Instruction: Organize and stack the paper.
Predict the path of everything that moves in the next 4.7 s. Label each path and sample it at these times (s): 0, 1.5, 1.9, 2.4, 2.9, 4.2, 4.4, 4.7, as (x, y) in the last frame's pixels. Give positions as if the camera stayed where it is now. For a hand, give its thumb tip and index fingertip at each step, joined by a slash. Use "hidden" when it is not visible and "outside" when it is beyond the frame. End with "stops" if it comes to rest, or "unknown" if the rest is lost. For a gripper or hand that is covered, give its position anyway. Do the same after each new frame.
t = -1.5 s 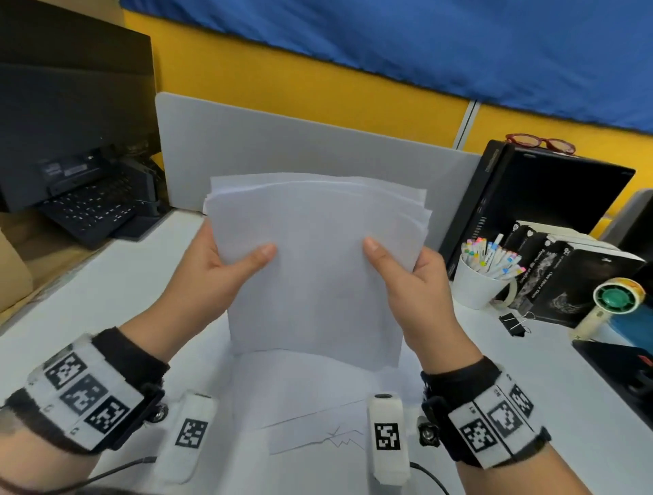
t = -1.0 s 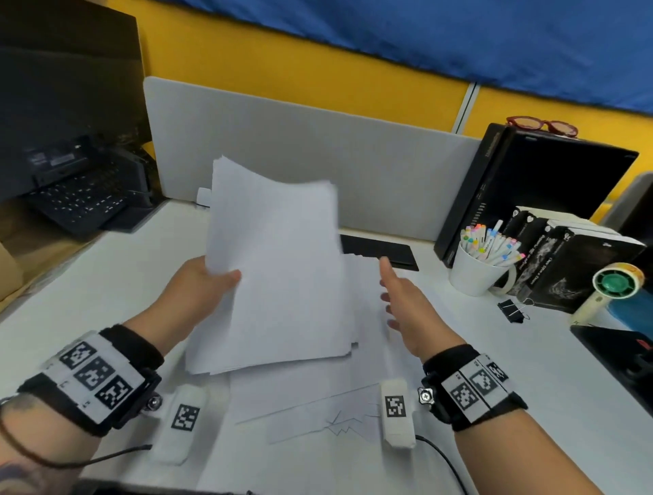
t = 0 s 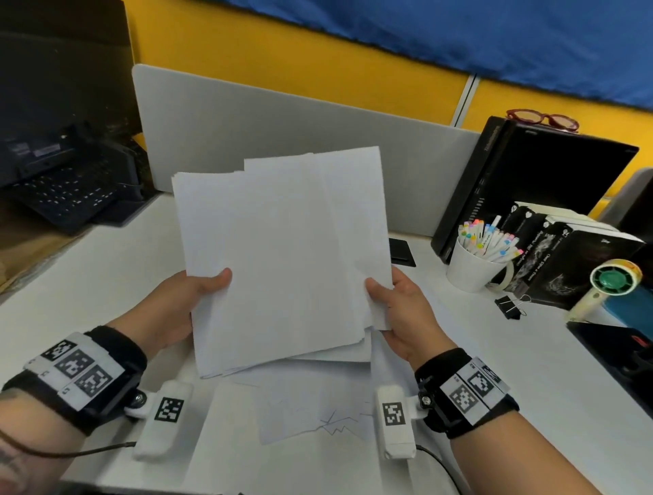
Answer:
stack of white paper: (281, 263) (293, 311) (291, 317) (283, 335) (278, 341) (282, 320) stops
left hand: (232, 275)/(237, 275) (246, 321)/(258, 300) (259, 326)/(262, 298) (261, 323)/(257, 306) (237, 326)/(236, 317) (225, 312)/(208, 303) stops
right hand: (367, 286)/(362, 267) (353, 306)/(356, 301) (350, 298)/(351, 291) (347, 297)/(353, 286) (397, 300)/(424, 302) (383, 313)/(398, 244) (378, 304)/(406, 247) (385, 325)/(406, 261)

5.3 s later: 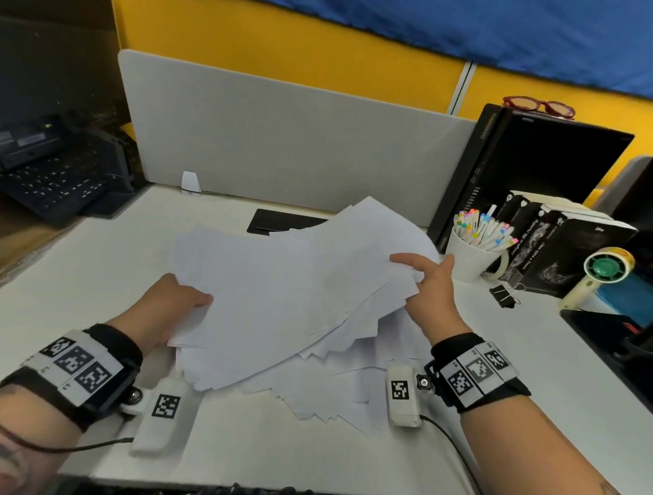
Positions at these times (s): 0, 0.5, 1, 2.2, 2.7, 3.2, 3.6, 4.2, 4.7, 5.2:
stack of white paper: (281, 301) (278, 308) (288, 298) (298, 285) (299, 303) (286, 327) (285, 326) (289, 333) stops
left hand: (210, 298)/(189, 291) (212, 298)/(194, 292) (215, 298)/(194, 290) (237, 281)/(245, 281) (214, 279)/(247, 295) (246, 321)/(244, 314) (237, 323)/(241, 323) (247, 315)/(241, 306) (250, 308)/(249, 309) (252, 312)/(242, 305)
right hand: (393, 286)/(387, 258) (401, 271)/(447, 283) (410, 275)/(415, 274) (360, 294)/(359, 277) (367, 283)/(360, 280) (365, 289)/(375, 258) (355, 296)/(359, 302) (373, 283)/(384, 262) (371, 309)/(379, 310) (368, 309)/(360, 311)

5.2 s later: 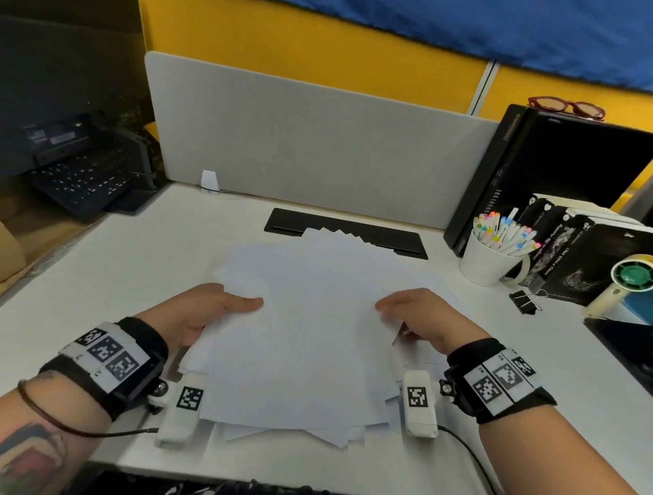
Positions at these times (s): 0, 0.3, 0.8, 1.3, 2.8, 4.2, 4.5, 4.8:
stack of white paper: (304, 337) (306, 333) (306, 338) (316, 354) (312, 291) (324, 239) (324, 248) (323, 251)
left hand: (271, 310)/(259, 303) (270, 296)/(269, 302) (275, 308)/(274, 307) (271, 298)/(279, 303) (267, 259)/(268, 244) (289, 210)/(301, 97) (268, 169)/(238, 144) (244, 147)/(223, 116)
right hand: (385, 311)/(376, 312) (403, 286)/(394, 275) (391, 311)/(392, 304) (397, 305)/(401, 300) (405, 241)/(381, 249) (372, 234)/(400, 148) (399, 211)/(439, 203) (412, 197)/(437, 160)

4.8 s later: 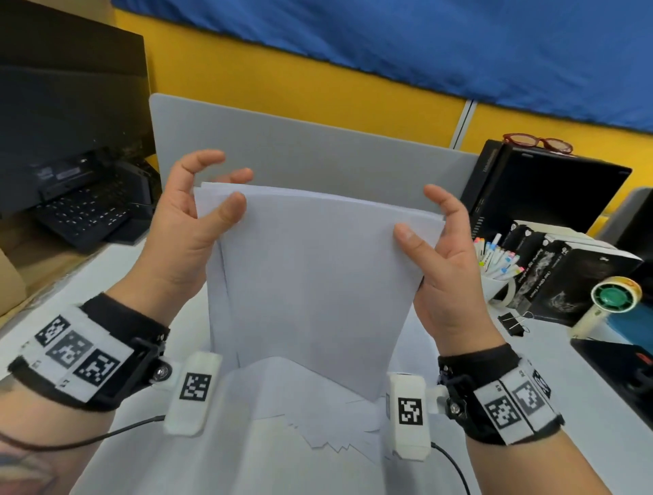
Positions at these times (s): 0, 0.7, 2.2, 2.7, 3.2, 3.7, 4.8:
stack of white paper: (316, 284) (280, 298) (273, 328) (275, 327) (275, 330) (276, 328) (268, 322)
loose white paper sheets: (311, 408) (311, 408) (311, 408) (338, 372) (351, 374) (351, 374) (366, 248)
left hand: (245, 193)/(225, 164) (251, 285)/(251, 281) (232, 327)/(232, 325) (234, 327)/(232, 325) (235, 328)/(235, 325) (234, 328)/(235, 325) (239, 320)/(241, 316)
right hand: (397, 233)/(419, 199) (391, 285)/(407, 284) (410, 295)/(404, 302) (341, 294)/(347, 300) (349, 296)/(364, 297) (359, 317)/(382, 303) (404, 239)/(405, 226)

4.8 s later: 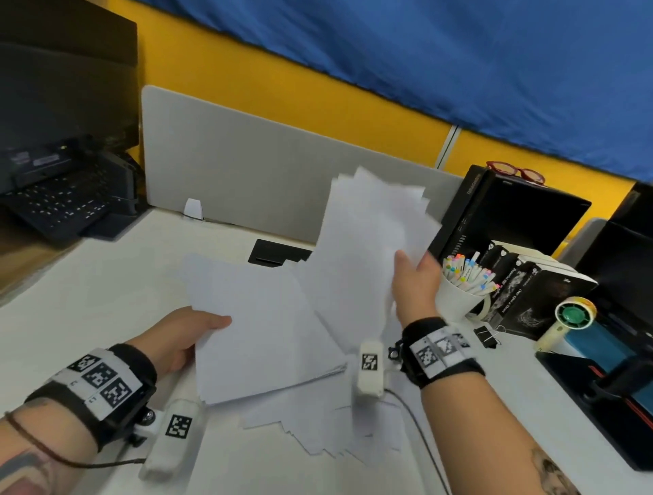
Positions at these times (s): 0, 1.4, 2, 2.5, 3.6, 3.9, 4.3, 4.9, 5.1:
stack of white paper: (260, 329) (276, 349) (273, 348) (276, 370) (277, 347) (274, 348) (274, 360) (278, 353) (278, 353)
loose white paper sheets: (365, 260) (352, 296) (367, 220) (290, 284) (364, 305) (395, 230) (308, 294) (304, 313) (309, 307)
left hand: (230, 327)/(231, 322) (233, 338)/(234, 329) (233, 338)/(233, 331) (213, 260)/(239, 288) (232, 330)/(228, 331) (231, 328)/(225, 331) (218, 273)/(233, 295) (253, 322)/(247, 319) (244, 339)/(241, 325)
right hand: (400, 254)/(400, 241) (352, 294)/(360, 297) (388, 237)/(395, 229) (324, 281)/(332, 268) (380, 301)/(394, 292) (423, 247)/(438, 241) (357, 296)/(367, 298) (354, 291)/(350, 300) (349, 296)/(343, 299)

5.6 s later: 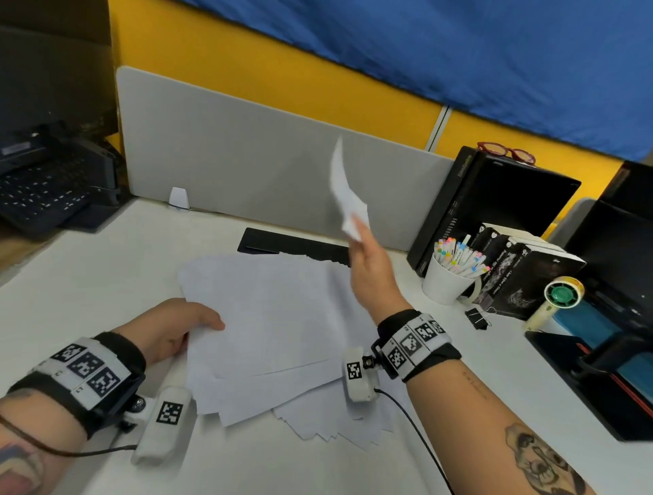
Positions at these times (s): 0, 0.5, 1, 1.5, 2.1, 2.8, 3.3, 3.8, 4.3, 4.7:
loose white paper sheets: (349, 194) (352, 306) (353, 389) (350, 302) (363, 296) (287, 231) (347, 398) (347, 398) (367, 324) (369, 324)
left hand: (218, 332)/(222, 321) (226, 323)/(225, 317) (226, 328)/(222, 319) (225, 327)/(223, 318) (226, 329)/(223, 320) (182, 255)/(216, 287) (224, 327)/(220, 321) stops
right hand: (355, 243)/(348, 215) (280, 279)/(263, 304) (375, 287)/(376, 284) (364, 269)/(370, 270) (381, 242)/(393, 251) (307, 242)/(299, 248) (351, 274)/(356, 279) (362, 311)/(387, 303) (389, 263)/(397, 277) (379, 288)/(387, 277)

